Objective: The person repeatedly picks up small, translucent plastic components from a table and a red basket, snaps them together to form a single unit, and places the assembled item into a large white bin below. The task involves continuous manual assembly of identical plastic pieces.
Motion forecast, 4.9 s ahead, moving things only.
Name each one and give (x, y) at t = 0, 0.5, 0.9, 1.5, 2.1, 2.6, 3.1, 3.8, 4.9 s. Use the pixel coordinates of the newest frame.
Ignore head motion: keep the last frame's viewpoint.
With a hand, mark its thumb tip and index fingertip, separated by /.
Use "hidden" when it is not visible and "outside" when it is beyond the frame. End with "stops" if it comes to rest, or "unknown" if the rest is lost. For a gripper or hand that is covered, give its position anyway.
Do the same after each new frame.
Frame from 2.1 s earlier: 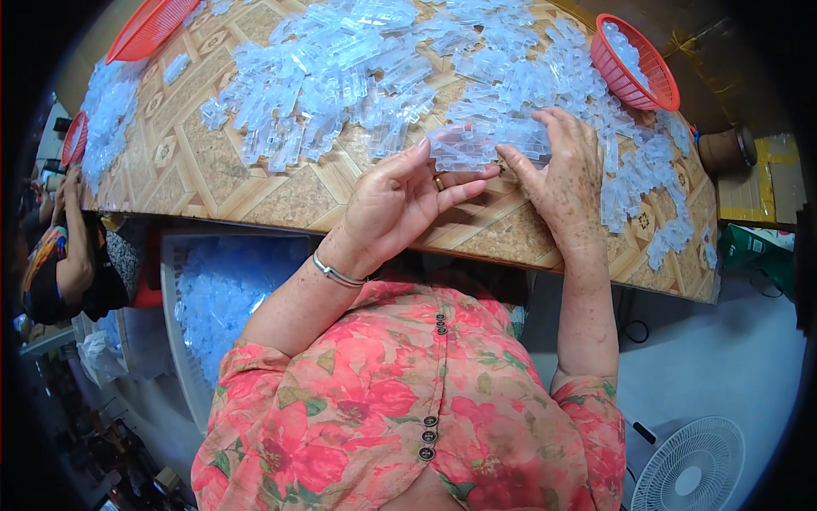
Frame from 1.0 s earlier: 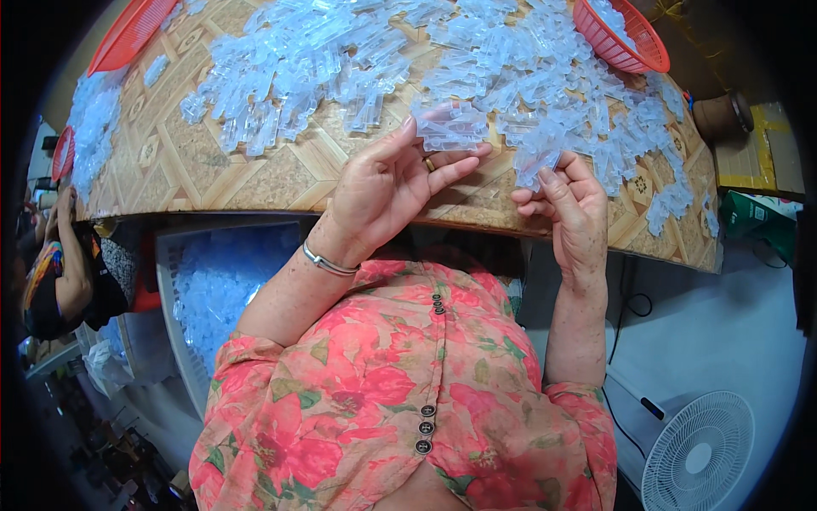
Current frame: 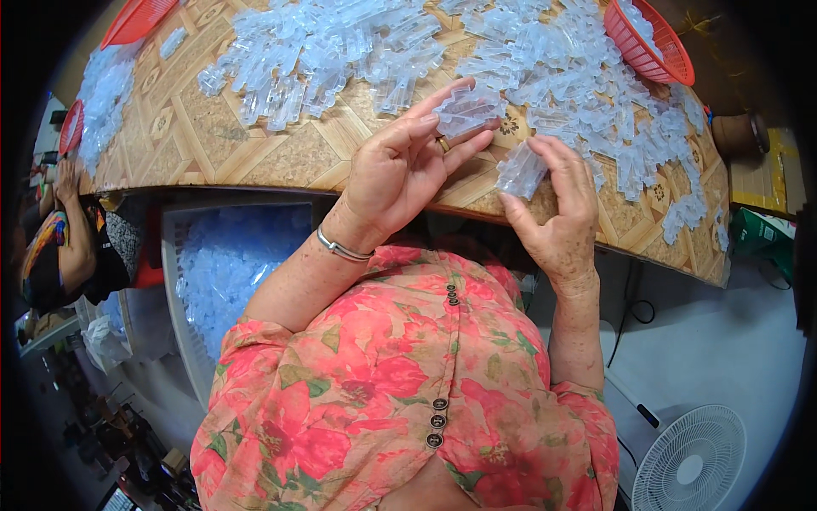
translucent plastic piece stack: (468, 110) (487, 126) (488, 133) (472, 117) (416, 98) (422, 110) (516, 143) (533, 151) (533, 160)
translucent plastic piece: (522, 170) (533, 150) (530, 145) hidden hidden hidden hidden hidden hidden
left hand: (435, 114)/(467, 85) (460, 130)/(493, 98) (458, 110)/(498, 96) (436, 90)/(487, 86) (382, 88)/(428, 68) (394, 92)/(439, 76) (495, 116)/(533, 113) (514, 118)/(550, 122) (514, 143)/(547, 120)
right hand: (508, 197)/(535, 141) (512, 184)/(554, 122) (511, 173)/(557, 116) (576, 73)/(579, 54) outside (546, 39)/(548, 19) (679, 162)/(696, 157) (589, 166)/(628, 148) (509, 193)/(568, 125)

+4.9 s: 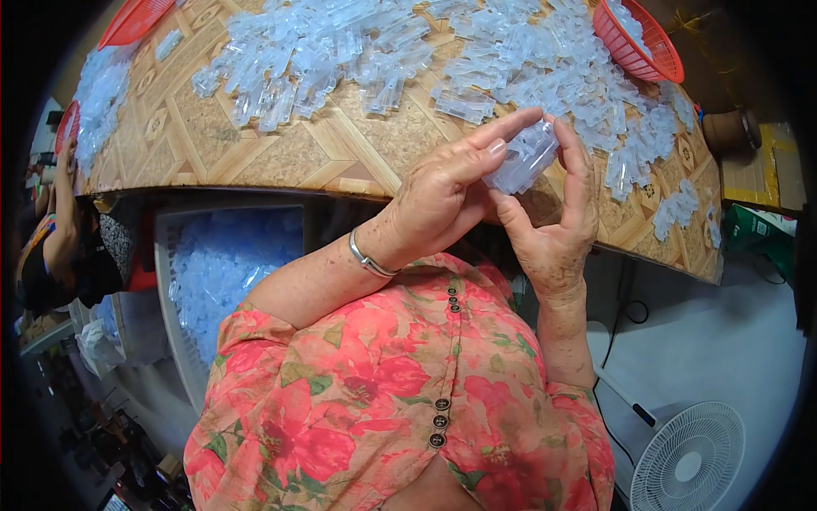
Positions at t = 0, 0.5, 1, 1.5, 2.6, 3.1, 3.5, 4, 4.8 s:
translucent plastic piece stack: (521, 157) (522, 157) (514, 159) (524, 167) (497, 155) (497, 154) (496, 153) (495, 150) (502, 172)
small translucent plastic part: hidden hidden hidden hidden hidden (614, 93) (541, 142) (498, 145) hidden
left hand: (501, 139)/(534, 118) (505, 155)/(528, 103) (499, 156)/(528, 112) (512, 195)/(540, 128) (475, 169)/(489, 134) (476, 168)/(488, 130) (479, 167)/(486, 127) (483, 169)/(490, 132) (499, 154)/(504, 148)
right hand: (497, 191)/(555, 122) (491, 191)/(553, 121) (486, 190)/(545, 124) (490, 187)/(544, 140) (581, 120)/(588, 100) (601, 93)/(608, 86) (544, 150)/(556, 127) (500, 159)/(508, 139) (504, 147)/(500, 160)

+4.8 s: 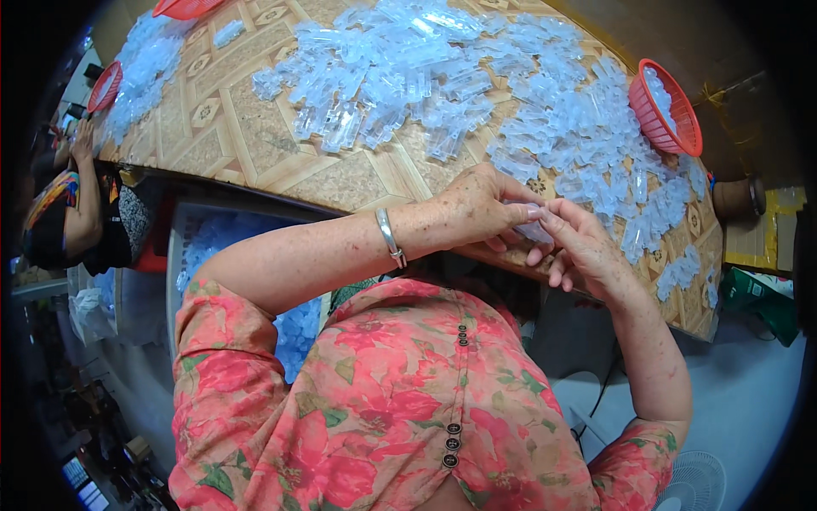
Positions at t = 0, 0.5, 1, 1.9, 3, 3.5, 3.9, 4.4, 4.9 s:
translucent plastic piece stack: (535, 230) (534, 232) (332, 269) hidden hidden hidden hidden hidden hidden
translucent plastic piece stack: hidden hidden hidden hidden (502, 40) (576, 210) (573, 212) (568, 236) (550, 213)
left hand: (536, 214)/(539, 208) (533, 218)/(542, 212) (328, 264)/(336, 254) (454, 38)/(443, 11) (503, 48)/(503, 39) (555, 208)/(571, 185) (560, 220)/(571, 190) (561, 225)/(566, 218) (549, 217)/(551, 196)
right hand: (542, 209)/(534, 218) (538, 212)/(534, 218) (544, 227)/(542, 210) (539, 237)/(539, 224) (545, 238)/(544, 223) (586, 230)/(582, 206) (568, 240)/(572, 220) (579, 229)/(582, 206) (577, 236)/(591, 210)

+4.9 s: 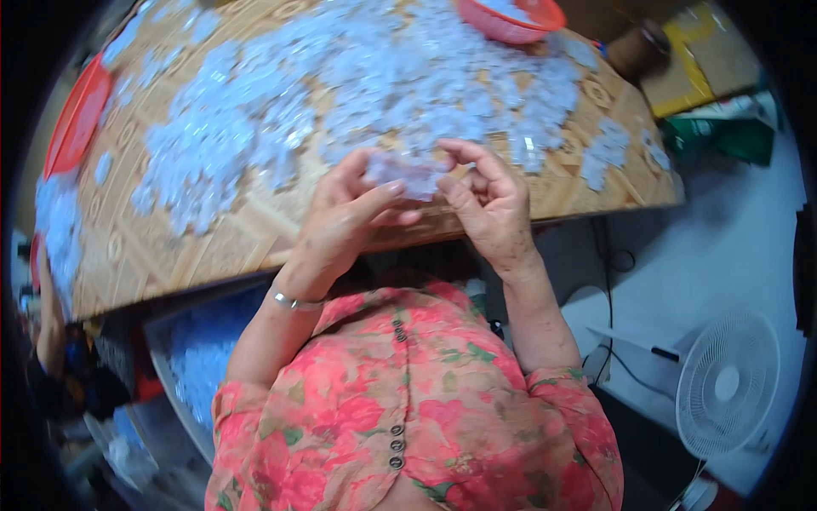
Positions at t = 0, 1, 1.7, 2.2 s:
translucent plastic piece stack: (406, 174) (422, 149) (403, 151) (419, 149)
translucent plastic piece: hidden (524, 144) (423, 154) hidden
left hand: (400, 179)/(401, 156) (423, 156)/(425, 126) (399, 171)/(395, 127) (390, 164)/(403, 128)
right hand: (448, 180)/(452, 145) (540, 155)/(525, 112) (408, 183)/(447, 116) (405, 187)/(443, 116)

